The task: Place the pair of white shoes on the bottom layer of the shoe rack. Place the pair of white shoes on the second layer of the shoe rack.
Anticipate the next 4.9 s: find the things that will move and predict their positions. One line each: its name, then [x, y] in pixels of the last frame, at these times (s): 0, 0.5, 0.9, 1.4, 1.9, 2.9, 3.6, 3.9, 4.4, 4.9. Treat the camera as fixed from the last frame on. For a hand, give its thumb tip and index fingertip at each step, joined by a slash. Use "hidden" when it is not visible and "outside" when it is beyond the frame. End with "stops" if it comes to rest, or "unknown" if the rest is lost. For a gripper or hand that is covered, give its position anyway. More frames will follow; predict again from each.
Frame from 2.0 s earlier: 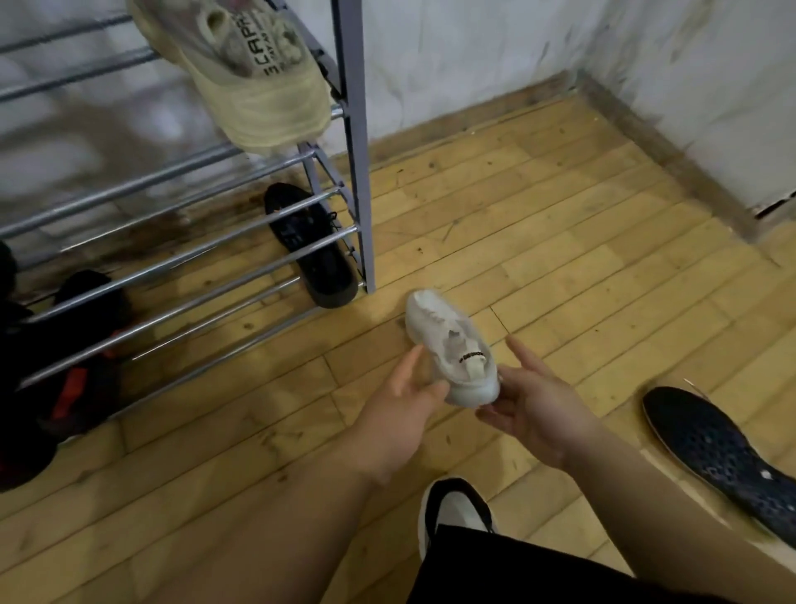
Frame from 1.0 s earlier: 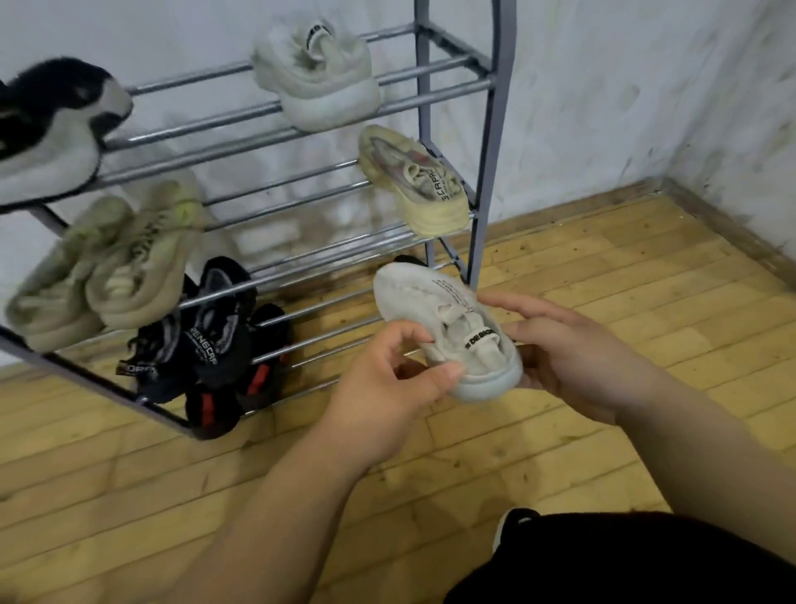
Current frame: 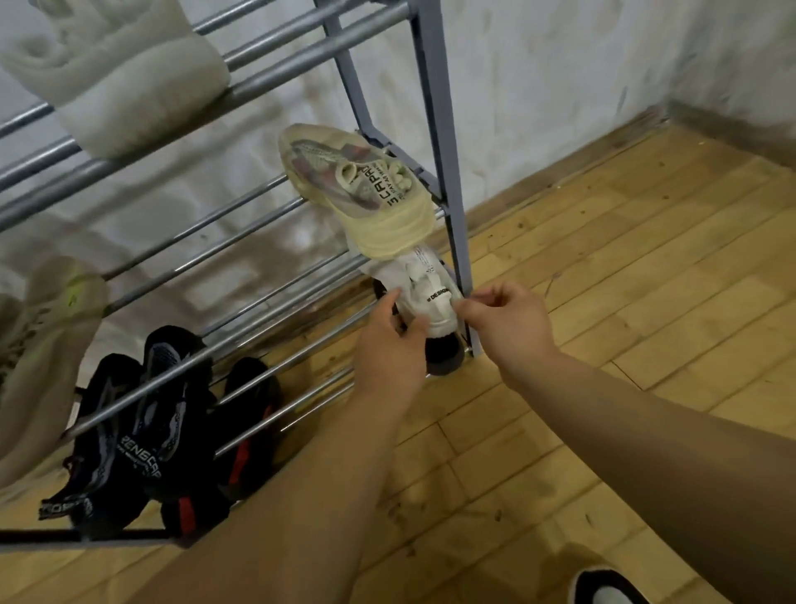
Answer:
white sneaker with green heel tab: outside outside outside outside outside hidden [209, 439] hidden hidden hidden
left hand: [423, 313]/[396, 283] [432, 324]/[391, 276] [448, 355]/[406, 303] [763, 488]/[720, 415] [727, 482]/[663, 403] [357, 448]/[342, 399] [395, 381]/[357, 334] [400, 399]/[359, 352] [336, 508]/[304, 394] unknown
right hand: [455, 300]/[470, 303] [452, 294]/[469, 311] [506, 343]/[514, 337] outside outside [440, 458]/[420, 402] [418, 348]/[423, 316] [379, 360]/[381, 324] [343, 391]/[309, 373] unknown

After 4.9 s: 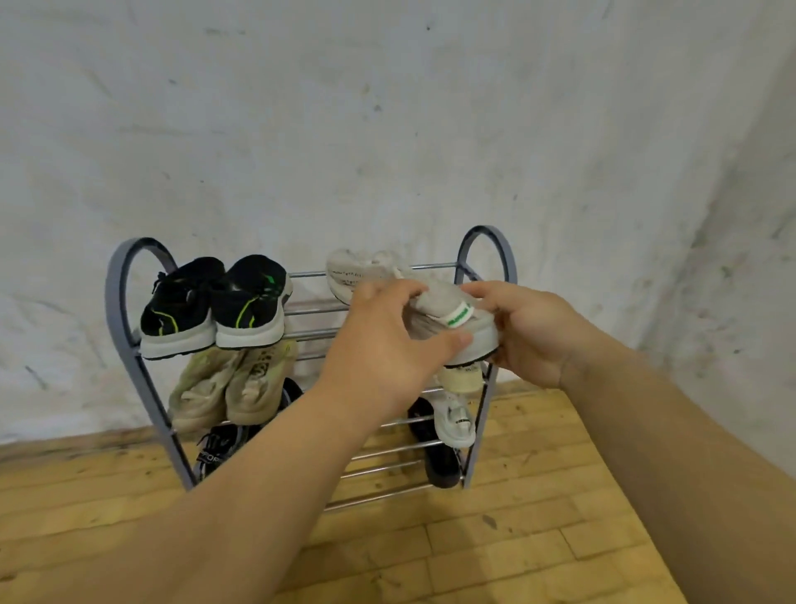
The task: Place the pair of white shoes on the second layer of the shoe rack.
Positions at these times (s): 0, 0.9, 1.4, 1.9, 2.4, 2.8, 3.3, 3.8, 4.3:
white sneaker with black heel lettering: [402, 291] [403, 288] [409, 290] [416, 405] [413, 468] [385, 433] [404, 401] [406, 402] [409, 413]
white sneaker with green heel tab: [425, 305] [470, 268] [484, 275] [501, 309] [468, 318] [457, 308] [449, 291] [451, 295] [447, 288]
left hand: [468, 333]/[435, 288] [424, 324]/[412, 282] [420, 334]/[412, 308] [416, 497]/[409, 446] [418, 538]/[410, 498] [395, 480]/[387, 449] [413, 439]/[407, 425] [424, 450]/[421, 413] [399, 356]/[394, 307]
right hand: [478, 311]/[450, 299] [513, 293]/[514, 273] [528, 299]/[529, 281] [555, 337]/[549, 318] [521, 345]/[514, 323] [499, 337]/[497, 316] [483, 318]/[485, 301] [456, 302]/[477, 292] [458, 318]/[466, 289]

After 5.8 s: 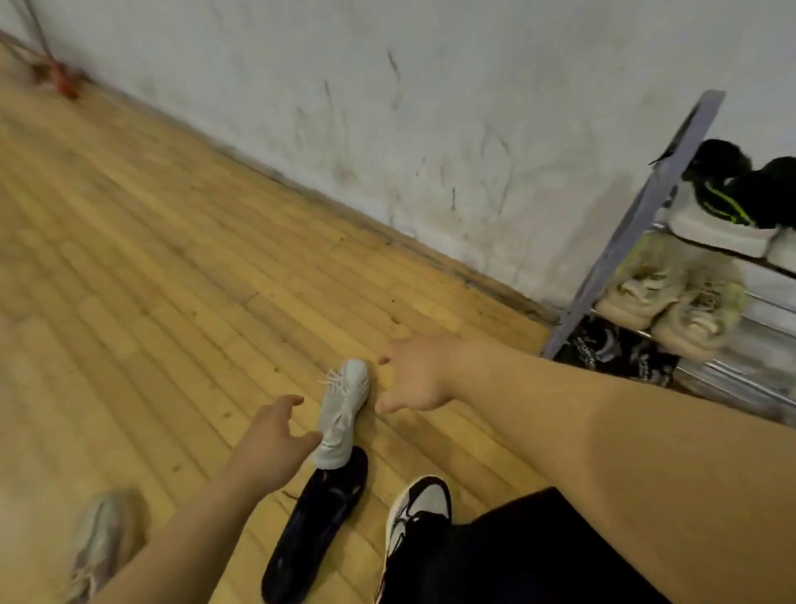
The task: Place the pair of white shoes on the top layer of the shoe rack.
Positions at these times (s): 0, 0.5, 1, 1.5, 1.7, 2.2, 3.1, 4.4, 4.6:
white sneaker with green heel tab: [341, 411] [344, 402] [375, 348] outside outside outside outside outside outside
left hand: [322, 429]/[299, 395] [358, 446]/[336, 417] [387, 388]/[381, 360] outside outside outside outside outside outside
right hand: [365, 405]/[378, 354] [382, 414]/[386, 367] [385, 333]/[393, 310] outside outside outside outside outside outside

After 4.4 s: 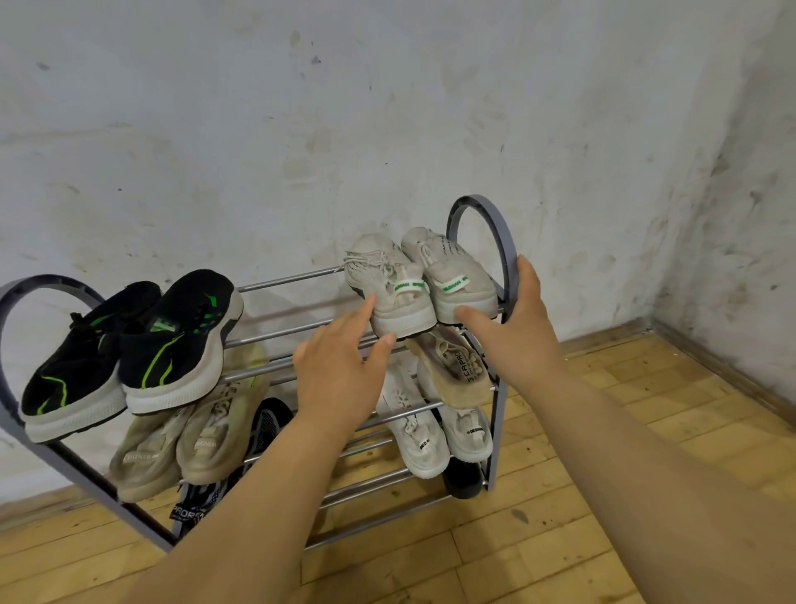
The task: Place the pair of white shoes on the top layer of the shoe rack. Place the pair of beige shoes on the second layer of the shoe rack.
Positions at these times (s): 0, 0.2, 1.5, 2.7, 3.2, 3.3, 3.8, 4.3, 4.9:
left hand: [385, 329]/[368, 288] [390, 334]/[370, 290] outside outside outside outside outside outside outside
right hand: [460, 307]/[520, 254] [457, 317]/[516, 259] outside outside outside outside outside outside outside

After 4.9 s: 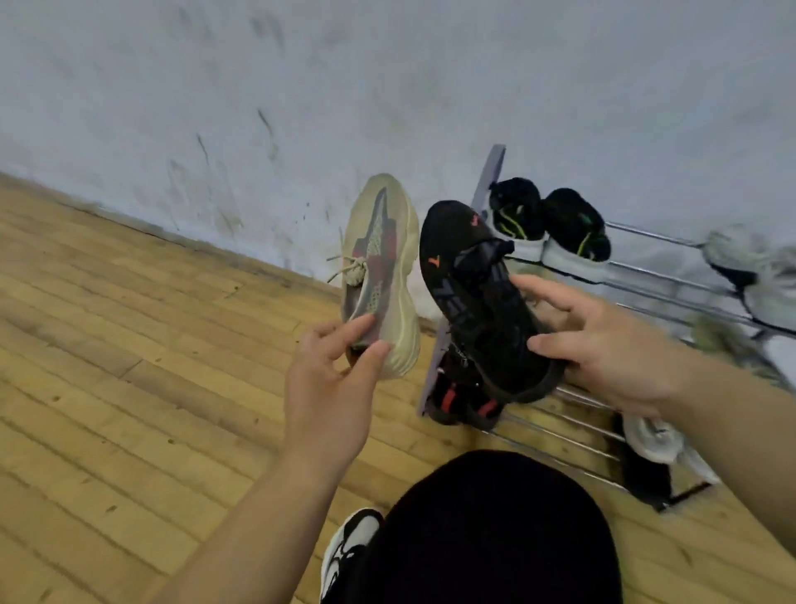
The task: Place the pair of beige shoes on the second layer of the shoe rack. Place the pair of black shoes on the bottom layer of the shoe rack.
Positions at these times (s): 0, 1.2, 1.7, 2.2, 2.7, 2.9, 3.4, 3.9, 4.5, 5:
beige sneaker with purple panels: [379, 274] [689, 287] [691, 387] [689, 361] [661, 352] [657, 348] [671, 350] stops
black sneaker with orange logo: [485, 301] [794, 503] outside outside outside outside outside outside [780, 559] [659, 491]
left hand: [384, 336]/[376, 307] [716, 332]/[711, 300] [729, 411]/[722, 388] [743, 388]/[723, 377] [715, 378]/[684, 366] [693, 387]/[682, 363] [706, 391]/[706, 358] [729, 417]/[725, 364] [708, 563]/[677, 537] [605, 512]/[606, 484]
right hand: [528, 347]/[500, 281] outside/[739, 471] outside/[762, 479] outside/[775, 489] outside/[755, 480] outside/[766, 479] outside/[769, 488] outside/[762, 489] [767, 562]/[714, 526] [644, 539]/[638, 500]

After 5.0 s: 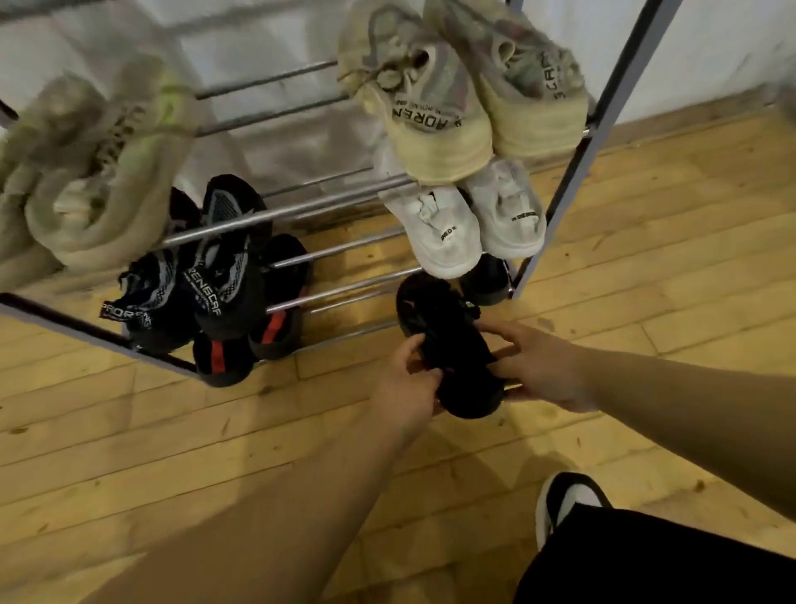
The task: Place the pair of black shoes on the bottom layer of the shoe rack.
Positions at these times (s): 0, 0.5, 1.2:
black sneaker with orange logo: [449, 345] [432, 310] [433, 288]
left hand: [434, 374]/[427, 335] [444, 357]/[419, 305] [450, 318]/[431, 282]
right hand: [483, 375]/[467, 328] [472, 346]/[478, 333] [463, 323]/[476, 323]

